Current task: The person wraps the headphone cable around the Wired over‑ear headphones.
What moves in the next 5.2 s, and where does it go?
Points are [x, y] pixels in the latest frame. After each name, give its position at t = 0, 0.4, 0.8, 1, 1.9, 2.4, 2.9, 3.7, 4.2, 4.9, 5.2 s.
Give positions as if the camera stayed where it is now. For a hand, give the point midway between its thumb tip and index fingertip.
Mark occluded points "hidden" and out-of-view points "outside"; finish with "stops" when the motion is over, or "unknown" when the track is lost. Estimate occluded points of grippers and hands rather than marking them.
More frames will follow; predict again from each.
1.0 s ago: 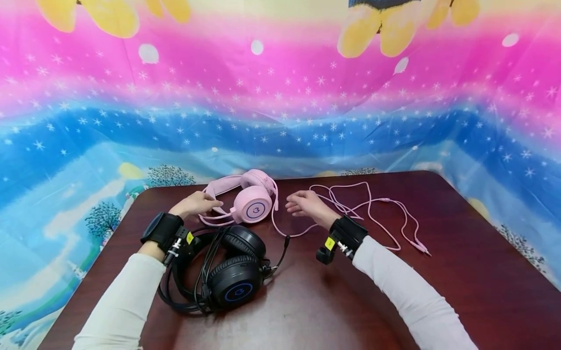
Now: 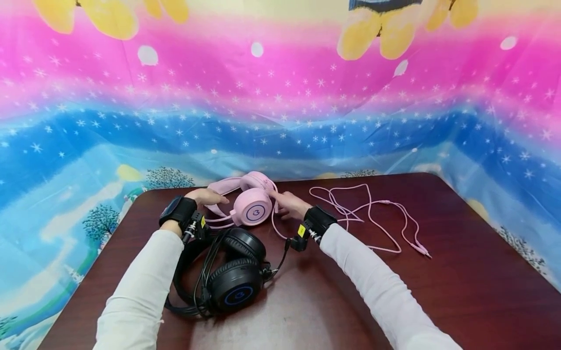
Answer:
pink wired over-ear headphones: [243, 199] [243, 200] [246, 201] [250, 200] [277, 200] [293, 180] [291, 187] [290, 189] [285, 189] [279, 187] [270, 182]
left hand: [227, 201] [226, 210] [228, 202] [232, 202] [248, 195] [246, 166] [256, 184] [246, 186] [241, 178] [221, 172] [213, 164]
right hand: [270, 199] [262, 198] [264, 198] [268, 198] [299, 197] [321, 180] [321, 185] [328, 187] [324, 189] [328, 201] [339, 212]

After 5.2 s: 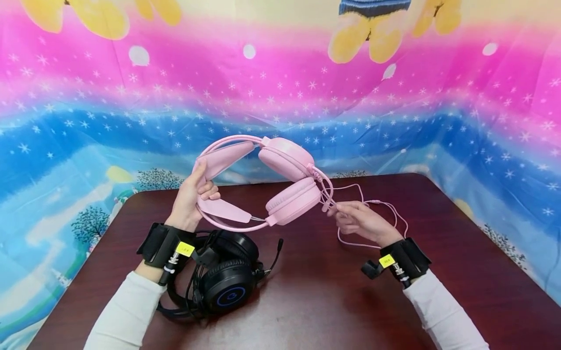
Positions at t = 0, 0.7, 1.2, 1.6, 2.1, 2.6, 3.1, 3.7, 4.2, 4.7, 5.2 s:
pink wired over-ear headphones: [263, 182] [250, 160] [229, 141] [234, 143] [245, 150] [259, 163] [263, 175] [258, 171] [239, 150] [247, 149] [254, 161]
left hand: [206, 165] [187, 155] [168, 149] [176, 151] [187, 152] [197, 161] [205, 165] [196, 163] [177, 149] [185, 150] [194, 163]
right hand: [331, 211] [332, 226] [335, 218] [316, 240] [287, 246] [278, 217] [284, 181] [321, 207] [330, 260] [310, 203] [284, 234]

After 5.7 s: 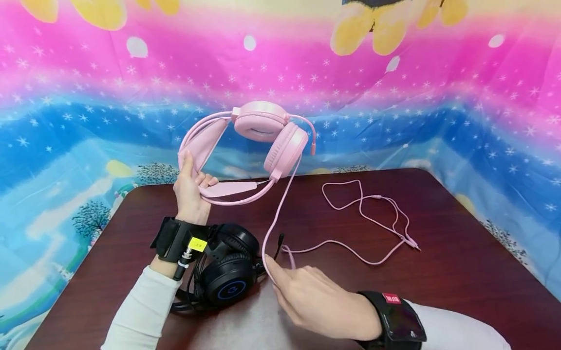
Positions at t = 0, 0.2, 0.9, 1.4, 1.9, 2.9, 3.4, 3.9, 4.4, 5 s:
pink wired over-ear headphones: [249, 152] [244, 149] [267, 171] [270, 178] [274, 192] [282, 208] [289, 235] [293, 245] [293, 240] [292, 221]
left hand: [190, 157] [185, 158] [206, 162] [212, 162] [214, 168] [227, 171] [242, 187] [240, 193] [238, 193] [232, 183]
right hand: [269, 273] [267, 286] [265, 210] [286, 175] [307, 172] [280, 177] [267, 171] [279, 157] [298, 139] [306, 156]

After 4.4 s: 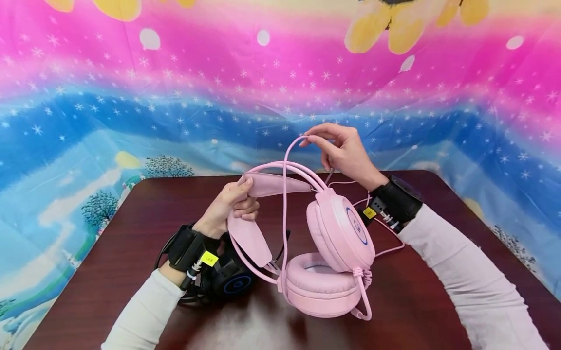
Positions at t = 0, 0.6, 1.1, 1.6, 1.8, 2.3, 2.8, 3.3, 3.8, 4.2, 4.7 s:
pink wired over-ear headphones: [303, 239] [301, 220] [297, 187] [284, 167] [281, 165] [270, 159] [257, 152] [243, 151] [245, 154] [253, 160] [262, 167]
left hand: [250, 190] [244, 180] [237, 164] [223, 156] [219, 154] [211, 152] [196, 153] [184, 153] [187, 153] [195, 155] [206, 156]
right hand: [311, 138] [316, 155] [309, 171] [315, 195] [315, 203] [311, 216] [324, 230] [354, 240] [379, 249] [398, 221] [386, 186]

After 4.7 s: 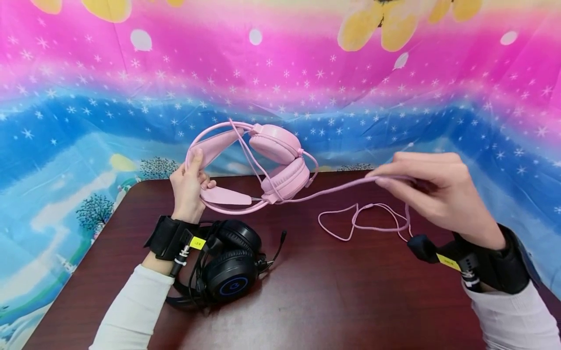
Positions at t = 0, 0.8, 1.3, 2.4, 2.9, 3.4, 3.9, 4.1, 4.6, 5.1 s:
pink wired over-ear headphones: [253, 167] [278, 190] [284, 206] [289, 206] [285, 186] [276, 170] [258, 157] [257, 157] [246, 152] [247, 152]
left hand: [199, 157] [223, 165] [234, 169] [232, 170] [224, 164] [211, 158] [195, 155] [193, 155] [183, 152] [183, 154]
right hand: [377, 184] [350, 129] [328, 137] unknown

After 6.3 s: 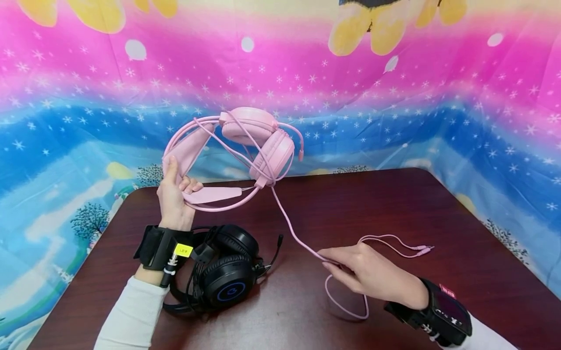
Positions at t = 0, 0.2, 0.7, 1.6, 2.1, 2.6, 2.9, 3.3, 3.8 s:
pink wired over-ear headphones: [235, 157] [237, 159] [239, 160] [251, 173] [253, 178] [256, 181] [259, 186] [264, 193] [268, 200]
left hand: [174, 161] [176, 162] [179, 166] [192, 168] [194, 169] [201, 169] [207, 170] [216, 173] [221, 178]
right hand: [321, 262] [314, 269] [292, 284] [301, 222] [301, 202] [313, 194] [315, 184] [313, 169] [317, 162]

